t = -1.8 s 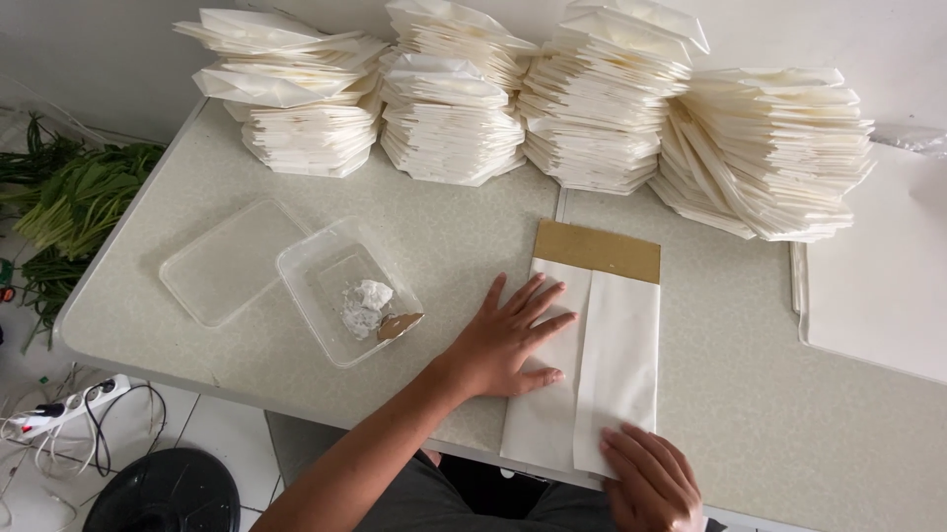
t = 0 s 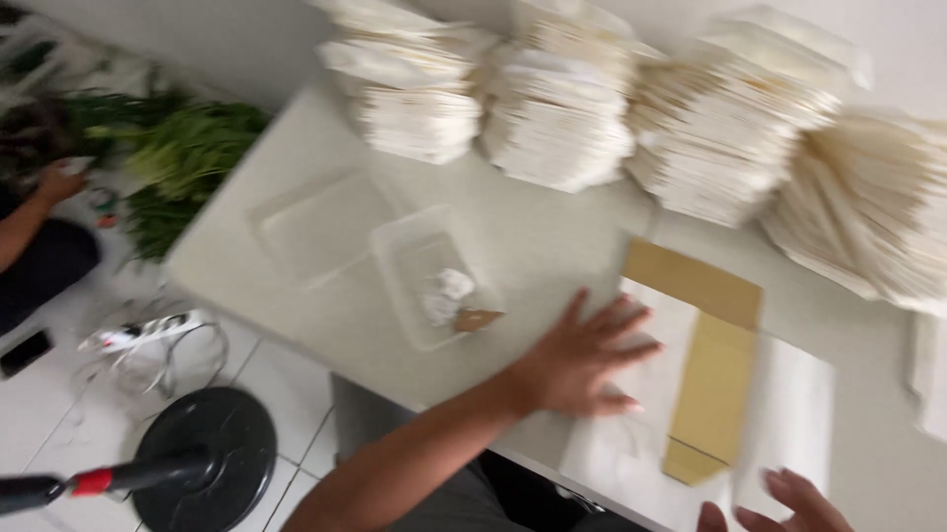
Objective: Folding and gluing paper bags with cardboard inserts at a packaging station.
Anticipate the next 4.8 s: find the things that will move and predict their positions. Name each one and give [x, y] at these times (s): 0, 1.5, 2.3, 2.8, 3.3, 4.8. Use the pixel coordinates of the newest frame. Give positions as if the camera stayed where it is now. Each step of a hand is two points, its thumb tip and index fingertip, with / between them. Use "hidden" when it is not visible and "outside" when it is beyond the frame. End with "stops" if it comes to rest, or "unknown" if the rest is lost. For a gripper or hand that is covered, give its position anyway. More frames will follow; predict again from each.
white paper sheet: [688, 429] [248, 353] stops
small cardboard glue spreader: [476, 319] [476, 303] [484, 304] [438, 270] [440, 276] [443, 295]
clear plastic glue tub: [434, 278] [434, 278] [434, 278] [434, 278] [431, 290] [439, 314]
left hand: [635, 409]/[657, 345] [627, 403]/[632, 309] [624, 405]/[637, 317] [625, 403]/[640, 313] [624, 402]/[637, 312] [630, 403]/[655, 342]

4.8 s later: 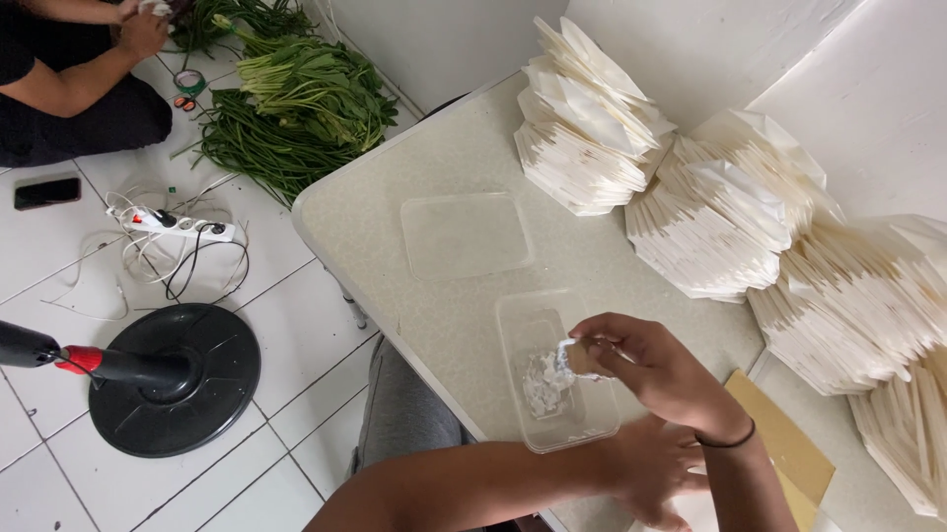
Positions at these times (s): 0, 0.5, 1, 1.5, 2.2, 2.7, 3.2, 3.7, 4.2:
small cardboard glue spreader: [582, 358] [604, 355] [558, 336] [553, 350] [551, 364] [578, 371] [823, 489] [812, 478] [799, 469]
left hand: [686, 528]/[729, 478] outside/[734, 477] [688, 527]/[733, 447] [694, 531]/[736, 474] outside/[737, 461] outside/[737, 477] outside/[735, 463] outside/[762, 470] outside/[762, 471]
right hand: [590, 347]/[568, 345] [614, 357]/[593, 335] [569, 337]/[555, 334] [573, 349]/[549, 354] [573, 358]/[551, 377] [580, 371]/[562, 360] [829, 498]/[829, 486] [818, 489]/[818, 475] [815, 490]/[801, 474]

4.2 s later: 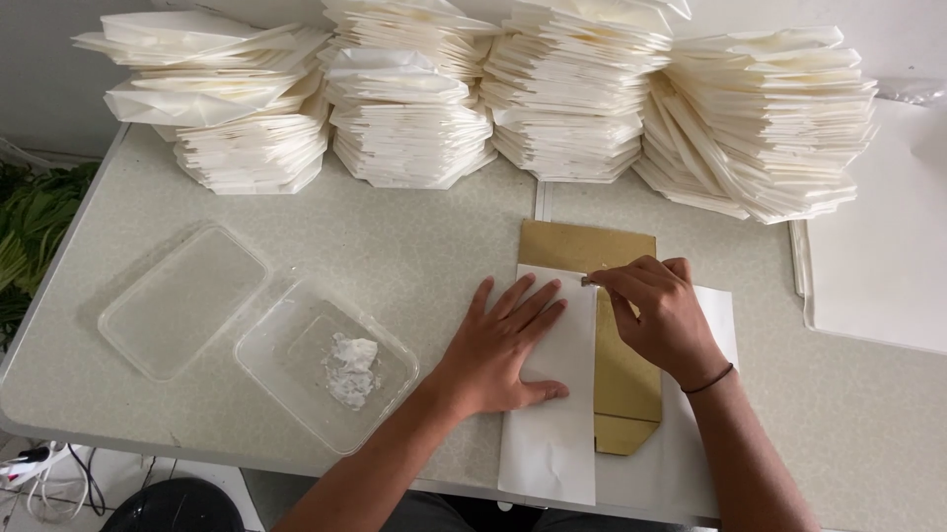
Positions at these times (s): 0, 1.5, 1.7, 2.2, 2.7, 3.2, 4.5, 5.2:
small cardboard glue spreader: [590, 279] [592, 293] [589, 317] [594, 342] [581, 310] [592, 391] [571, 468] [592, 271]
left hand: [565, 395]/[563, 306] [566, 396]/[561, 302] [567, 395]/[561, 302] [548, 358]/[557, 300] stops
right hand: [611, 287]/[592, 283] [609, 303]/[591, 296] [606, 322]/[586, 318] [609, 344]/[588, 346] [607, 311]/[577, 317] [610, 398]/[588, 396] [608, 463]/[572, 471] [598, 273]/[580, 264]

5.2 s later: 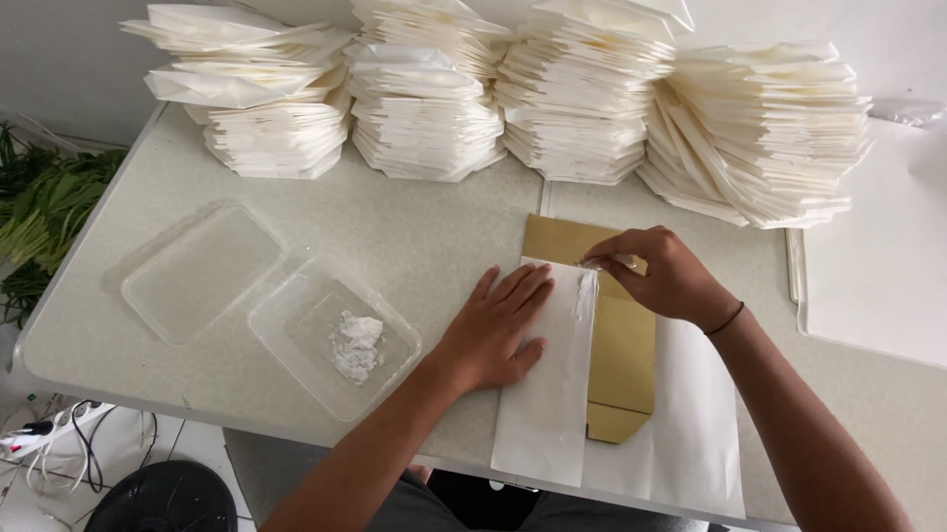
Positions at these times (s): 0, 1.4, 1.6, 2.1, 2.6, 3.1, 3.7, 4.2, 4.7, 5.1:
small cardboard glue spreader: [592, 263] [584, 423] [575, 433] [568, 501] [603, 456] [557, 475] [607, 297] [589, 276] [573, 382] [595, 452]
right hand: [598, 265]/[581, 255] [609, 425]/[586, 426] [602, 431]/[578, 435] [611, 491]/[570, 496] [621, 451]/[601, 451] [615, 481]/[560, 482] [622, 308]/[604, 302] [609, 281]/[594, 276] [601, 383]/[570, 389] [614, 463]/[590, 459]

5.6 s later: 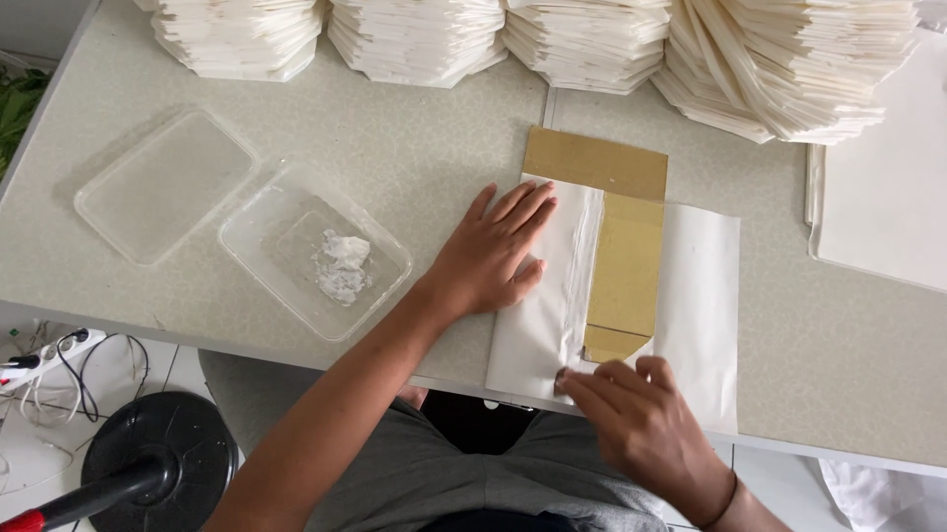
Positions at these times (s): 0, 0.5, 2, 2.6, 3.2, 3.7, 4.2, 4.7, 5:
small cardboard glue spreader: [564, 381] [583, 354] [362, 296] [383, 303] stops
right hand: [604, 386]/[564, 387] [615, 369]/[581, 365] [381, 260]/[380, 275] [484, 292]/[466, 257] [751, 390]/[799, 353] [729, 384]/[780, 345] [686, 374]/[787, 344] [582, 360]/[599, 346] [578, 363]/[590, 353]

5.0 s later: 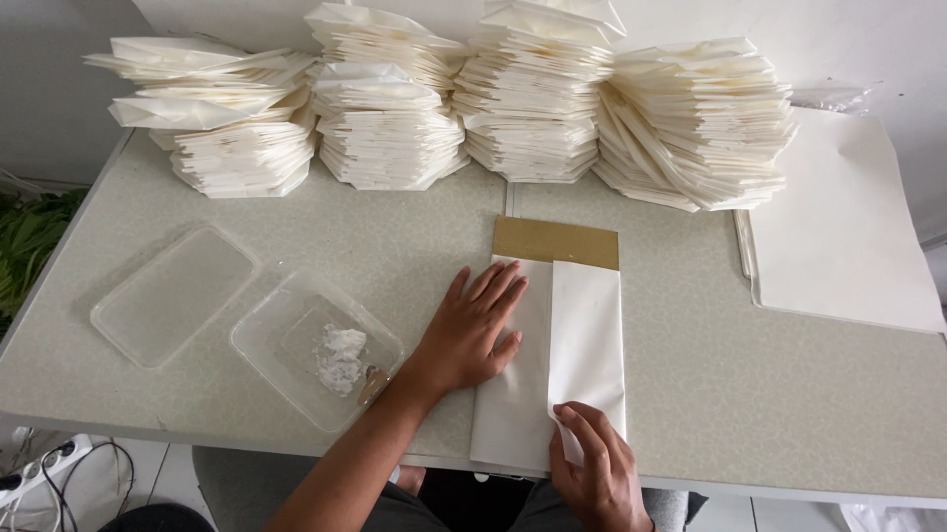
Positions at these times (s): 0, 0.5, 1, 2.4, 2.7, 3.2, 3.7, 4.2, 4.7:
left hand: [519, 336]/[524, 282] [522, 332]/[558, 293] [519, 332]/[552, 301] [521, 337]/[539, 283] stops
right hand: [559, 424]/[566, 412] [574, 445]/[550, 405] [589, 383]/[604, 332] [551, 300]/[564, 255] [549, 347]/[553, 293] [529, 470]/[540, 391] [605, 398]/[616, 323] [571, 328]/[591, 265] [580, 494]/[590, 393]

